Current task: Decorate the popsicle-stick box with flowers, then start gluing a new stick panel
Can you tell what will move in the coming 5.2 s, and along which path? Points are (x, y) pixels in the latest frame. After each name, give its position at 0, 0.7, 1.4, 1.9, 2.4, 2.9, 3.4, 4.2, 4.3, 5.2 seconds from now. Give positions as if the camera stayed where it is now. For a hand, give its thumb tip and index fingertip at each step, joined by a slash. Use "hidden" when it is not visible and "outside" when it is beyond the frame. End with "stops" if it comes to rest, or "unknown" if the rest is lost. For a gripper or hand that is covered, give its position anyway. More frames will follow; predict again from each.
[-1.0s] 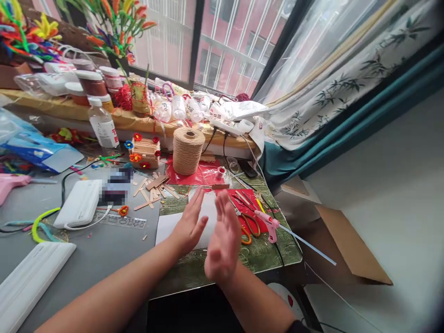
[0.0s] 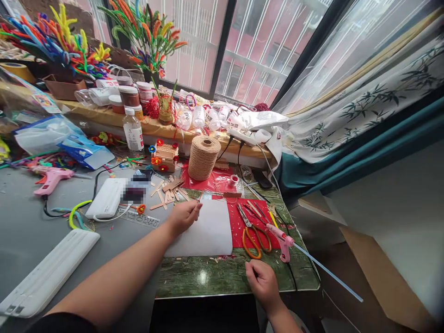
left hand: (200, 206)/(195, 219) (181, 228)/(181, 229) (177, 239)/(171, 239) (182, 217)/(182, 216) (194, 201)/(191, 202) (188, 198)/(180, 210) (190, 200)/(181, 209) (191, 199)/(180, 208) (190, 197)/(183, 207) (201, 221)/(200, 220)
right hand: (246, 263)/(251, 280) (244, 266)/(249, 277) (250, 272)/(253, 280) (254, 271)/(253, 280) (245, 264)/(237, 255) (231, 180)/(229, 176) (213, 164)/(220, 162) (219, 175)/(226, 165) (222, 182)/(227, 169) (217, 216)/(214, 212)

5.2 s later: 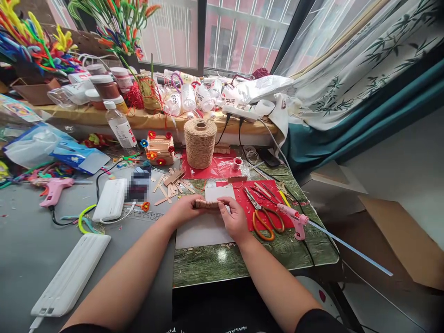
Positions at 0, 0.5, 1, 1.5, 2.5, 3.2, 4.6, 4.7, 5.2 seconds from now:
white paper sheet: (205, 225) (205, 225) (205, 225) (205, 225) (205, 225) (205, 225) (251, 158) (255, 150) (250, 149)
banded bundle of popsicle sticks: (207, 203) (209, 206) (208, 200) (207, 209) (207, 208) (206, 196) (187, 185) (185, 183) (188, 186)
left hand: (206, 210)/(205, 209) (208, 209)/(207, 207) (203, 195)/(203, 192) (203, 194)/(203, 200) (204, 196)/(203, 200) (200, 190)/(199, 185) (180, 181)/(180, 176) (177, 179)/(177, 175) (180, 180)/(182, 177)
right hand: (222, 204)/(218, 201) (211, 209)/(212, 205) (215, 204)/(218, 199) (220, 201)/(219, 203) (222, 201)/(220, 202) (228, 196)/(226, 194) (267, 164)/(272, 158) (265, 155)/(270, 149) (262, 152)/(263, 148)

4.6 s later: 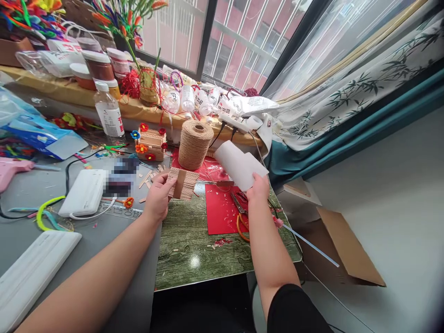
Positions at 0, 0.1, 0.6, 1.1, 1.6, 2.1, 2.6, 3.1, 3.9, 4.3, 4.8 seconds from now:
white paper sheet: (241, 166) (245, 158) (240, 157) (233, 159) stops
banded bundle of popsicle sticks: (182, 183) (180, 181) (183, 185) (187, 187) (187, 185) (187, 187) (193, 193) stops
red paper sheet: (223, 209) (223, 209) (223, 209) (223, 209) (235, 209) (222, 217) stops
pink glue gun with long glue stick: (278, 223) (278, 223) (278, 223) (278, 223) (278, 223) (278, 223) (278, 223) (257, 223) (270, 201) stops
red and black pencil: (249, 200) (249, 200) (249, 200) (249, 200) (249, 200) (249, 200) (249, 200) (249, 200) (249, 200) (249, 200) (223, 195)
left hand: (176, 178)/(175, 174) (174, 176)/(173, 172) (177, 177)/(177, 175) (182, 180)/(183, 177) (183, 180)/(182, 177) (183, 182)/(182, 178) (192, 187)/(190, 185) stops
right hand: (255, 172)/(259, 168) (254, 165)/(258, 160) (251, 161)/(251, 158) (245, 169)/(252, 164) (208, 237)/(208, 217) (181, 264)/(188, 228) (207, 278)/(201, 260) (254, 233)/(253, 223) (268, 209)/(269, 204) (260, 216)/(261, 208) (226, 199)/(224, 195)

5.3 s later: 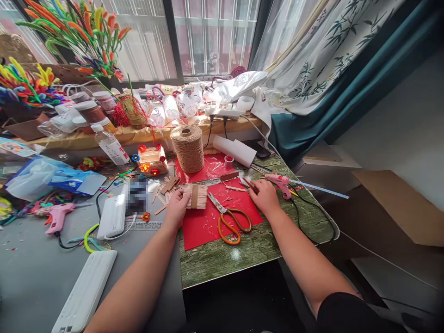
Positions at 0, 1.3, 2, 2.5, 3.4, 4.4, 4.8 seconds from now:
banded bundle of popsicle sticks: (195, 196) (191, 229) (188, 246) (187, 246) (164, 254) (146, 255) (146, 255)
orange-handled scissors: (226, 216) (216, 218) (252, 204) (270, 205) (284, 220) stops
red and black pencil: (248, 184) (248, 193) (248, 193) (248, 193) (254, 194) (211, 227) (214, 223)
left hand: (192, 192)/(191, 190) (197, 218)/(195, 218) (200, 235)/(197, 236) (200, 234)/(196, 236) (174, 233)/(165, 239) (198, 259)/(199, 247) (196, 255)/(199, 246)
right hand: (249, 189)/(248, 184) (227, 230)/(227, 215) (263, 213)/(262, 205) (279, 215)/(279, 206) (260, 198)/(262, 199) (214, 233)/(217, 231) (220, 227)/(223, 226)

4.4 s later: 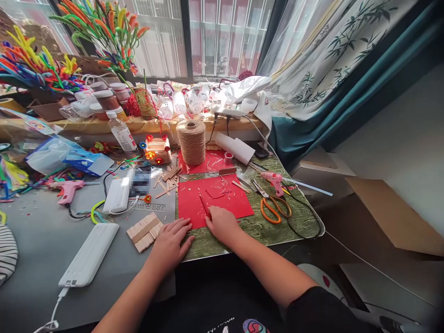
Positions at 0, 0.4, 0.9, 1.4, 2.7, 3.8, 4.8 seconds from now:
red paper sheet: (212, 200) (212, 200) (212, 200) (214, 191) (210, 165) (219, 196) (208, 201)
red and black pencil: (205, 205) (208, 203) (240, 174) (256, 169) (275, 163) (275, 167) (217, 183)
left hand: (191, 237)/(193, 228) (189, 233)/(193, 227) (185, 231)/(191, 230) (181, 211)/(184, 208) (179, 165)/(176, 161) (184, 218)/(200, 208) (194, 222)/(199, 219)
right hand: (208, 217)/(211, 216) (213, 213)/(216, 213) (240, 184)/(239, 189) (254, 175)/(248, 177) (256, 178)/(252, 181) (258, 174)/(255, 177) (222, 190)/(221, 189)

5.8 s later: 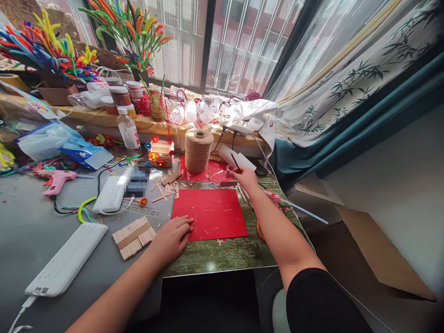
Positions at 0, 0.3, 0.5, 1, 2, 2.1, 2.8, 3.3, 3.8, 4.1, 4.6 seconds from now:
red and black pencil: (236, 164) (212, 194) (213, 194) (214, 183) (182, 209) (182, 211) (184, 205) (220, 176) (191, 197) (189, 203) (187, 199)
right hand: (232, 172)/(233, 174) (214, 201)/(215, 200) (215, 200)/(216, 201) (215, 191)/(215, 190) (193, 213)/(193, 213) (193, 214)/(193, 212) (193, 210)/(194, 211) (215, 185)/(212, 182) (194, 208)/(194, 205) (191, 206)/(193, 210) (191, 208)/(192, 208)

